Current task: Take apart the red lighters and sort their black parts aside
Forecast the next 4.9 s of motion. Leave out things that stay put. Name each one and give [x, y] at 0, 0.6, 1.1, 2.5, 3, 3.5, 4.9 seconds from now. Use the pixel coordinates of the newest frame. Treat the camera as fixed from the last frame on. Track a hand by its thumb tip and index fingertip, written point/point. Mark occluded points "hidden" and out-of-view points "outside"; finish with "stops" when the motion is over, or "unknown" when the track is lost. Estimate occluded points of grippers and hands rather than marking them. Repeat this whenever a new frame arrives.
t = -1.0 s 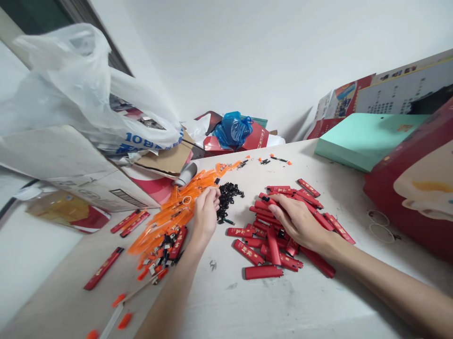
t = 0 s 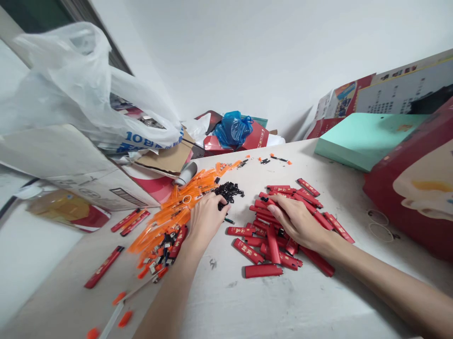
red lighter: [276, 203] [278, 206] [280, 209] [282, 209] [271, 209] [272, 212] [269, 209]
small black lighter part: [221, 206] hidden hidden hidden [255, 200] [260, 205] hidden
left hand: [228, 206]/[226, 207] [268, 209]/[268, 212] [262, 207]/[262, 214] [261, 206]/[263, 212] [254, 203]/[255, 204] [261, 207]/[262, 205] [242, 208]/[249, 210]
right hand: [272, 209]/[267, 210] [268, 214]/[269, 211] [268, 215]/[263, 208] [266, 214]/[257, 207] [268, 212]/[261, 216] [267, 215]/[257, 212] [267, 215]/[258, 212]

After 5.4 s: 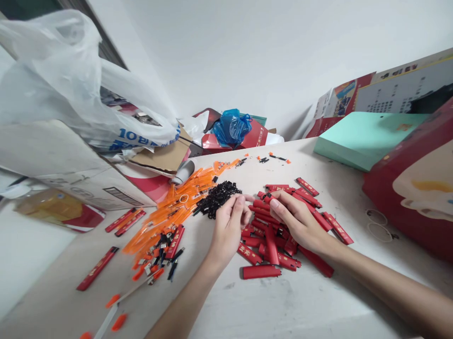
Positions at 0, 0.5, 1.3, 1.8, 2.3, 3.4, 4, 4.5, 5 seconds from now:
red lighter: [268, 206] [267, 206] [271, 206] [271, 206] [272, 205] [273, 210] [276, 218] [276, 219] [277, 223]
small black lighter part: hidden hidden [255, 200] [259, 200] hidden [257, 205] [259, 213] [259, 216] [261, 220]
left hand: [246, 196]/[254, 204] [241, 203]/[250, 209] [256, 204]/[250, 202] [255, 205]/[254, 201] [257, 206]/[254, 200] [259, 209]/[255, 202] [262, 221]/[257, 214] [264, 223]/[259, 217] [266, 230]/[258, 225]
right hand: [273, 203]/[274, 214] [273, 202]/[275, 212] [271, 210]/[260, 204] [270, 211]/[259, 203] [276, 206]/[264, 211] [267, 215]/[259, 208] [269, 221]/[264, 220] [268, 224]/[263, 220] [268, 230]/[264, 228]

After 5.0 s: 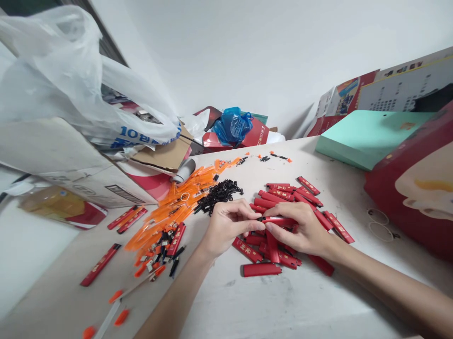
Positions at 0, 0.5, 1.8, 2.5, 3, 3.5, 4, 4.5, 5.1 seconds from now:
red lighter: [277, 221] [281, 214] hidden [268, 218] hidden hidden [306, 180] [316, 177] [322, 171]
left hand: [267, 229]/[258, 223] [264, 213]/[264, 207] [260, 221]/[271, 206] [259, 207]/[256, 206] [259, 207]/[258, 204] [251, 202]/[254, 198] [252, 207]/[254, 198] [254, 211]/[255, 202] [254, 210]/[256, 202]
right hand: [268, 228]/[264, 226] [269, 216]/[262, 211] [272, 215]/[264, 213] [267, 218]/[255, 201] [270, 217]/[266, 201] [282, 188]/[280, 179] [300, 180]/[302, 179] [312, 179]/[309, 175] [316, 174]/[317, 173]

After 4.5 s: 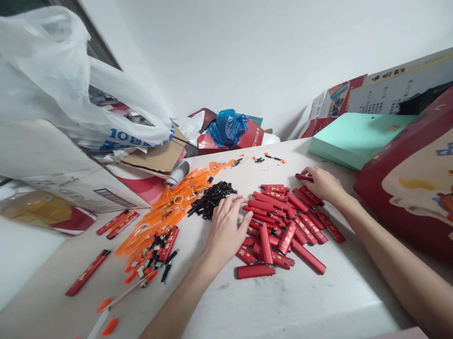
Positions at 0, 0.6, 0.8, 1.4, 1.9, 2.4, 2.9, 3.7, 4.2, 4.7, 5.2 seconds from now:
red lighter: [306, 178] [313, 172] [313, 169] [301, 172] [298, 172] [316, 174] [318, 175] [322, 179] stops
red lighter: hidden hidden hidden hidden hidden hidden hidden hidden [296, 177] [265, 203] [268, 208]
small black lighter part: hidden hidden hidden hidden hidden hidden hidden [226, 201] [228, 192] [251, 204] hidden
left hand: [248, 213]/[249, 204] [248, 212]/[250, 204] [248, 212]/[250, 204] [247, 210]/[249, 203] [249, 210]/[251, 204] [250, 212]/[252, 203] [227, 206]/[235, 198] [222, 204]/[227, 203] [228, 195]/[228, 190] [252, 210]/[250, 204] [256, 211]/[248, 200]
right hand: [306, 180]/[303, 176] [310, 175]/[311, 174] [307, 171]/[308, 172] [288, 175]/[297, 186] [284, 177]/[295, 187] [314, 178]/[314, 176] [300, 185]/[305, 181] [301, 189]/[309, 191] [289, 178]/[292, 180] [267, 211]/[256, 204] [263, 213]/[256, 208]

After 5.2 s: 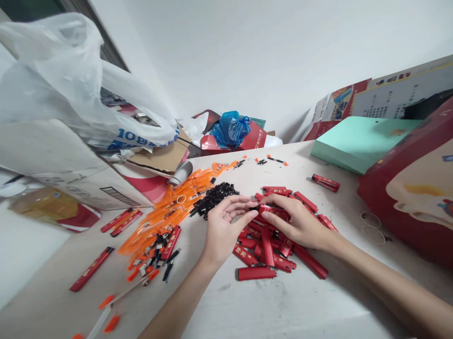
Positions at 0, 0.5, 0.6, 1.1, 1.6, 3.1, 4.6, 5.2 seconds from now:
red lighter: [270, 210] [275, 206] [279, 200] [265, 195] [263, 198] [260, 202] [277, 184] [272, 188]
left hand: [258, 213]/[250, 201] [257, 210]/[249, 201] [256, 210]/[248, 201] [252, 208]/[243, 197] [245, 203]/[236, 194] [245, 203]/[235, 197] [224, 204]/[228, 199] [228, 207]/[230, 208]
right hand: [266, 215]/[258, 210] [268, 208]/[261, 203] [270, 205]/[263, 199] [278, 192]/[277, 195] [275, 193]/[267, 194] [269, 203]/[276, 219] [278, 191]/[276, 195] [274, 197]/[272, 202]

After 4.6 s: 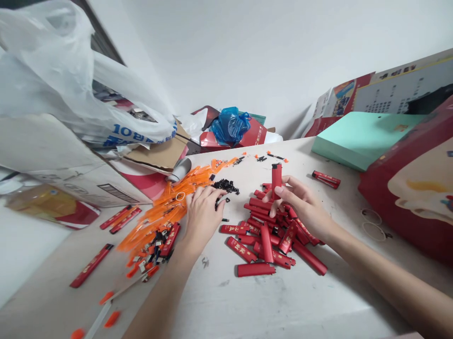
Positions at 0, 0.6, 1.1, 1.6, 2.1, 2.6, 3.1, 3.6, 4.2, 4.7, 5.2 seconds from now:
red lighter: [277, 181] [271, 185] [264, 202] [264, 204] [264, 203] [264, 202] [265, 200] [264, 200] [265, 201] [264, 201] [294, 167]
small black lighter part: hidden [227, 201] [237, 193] [247, 197] [248, 200] [247, 199] [247, 198] [247, 198] [248, 199] [248, 200] [281, 164]
left hand: [223, 201]/[227, 196] [227, 204]/[229, 205] [241, 199]/[235, 192] [246, 204]/[246, 196] [247, 204]/[246, 199] [246, 205]/[248, 196] [245, 202]/[246, 196] [247, 204]/[248, 198] [247, 208]/[249, 194] [248, 211]/[251, 196] [228, 196]/[230, 187]
right hand: [278, 188]/[275, 192] [273, 194]/[271, 199] [272, 205]/[271, 210] [269, 204]/[269, 211] [270, 203]/[271, 212] [272, 204]/[266, 208] [273, 205]/[263, 198] [273, 208]/[263, 199] [271, 209]/[263, 199] [272, 209]/[263, 201] [300, 170]/[296, 171]

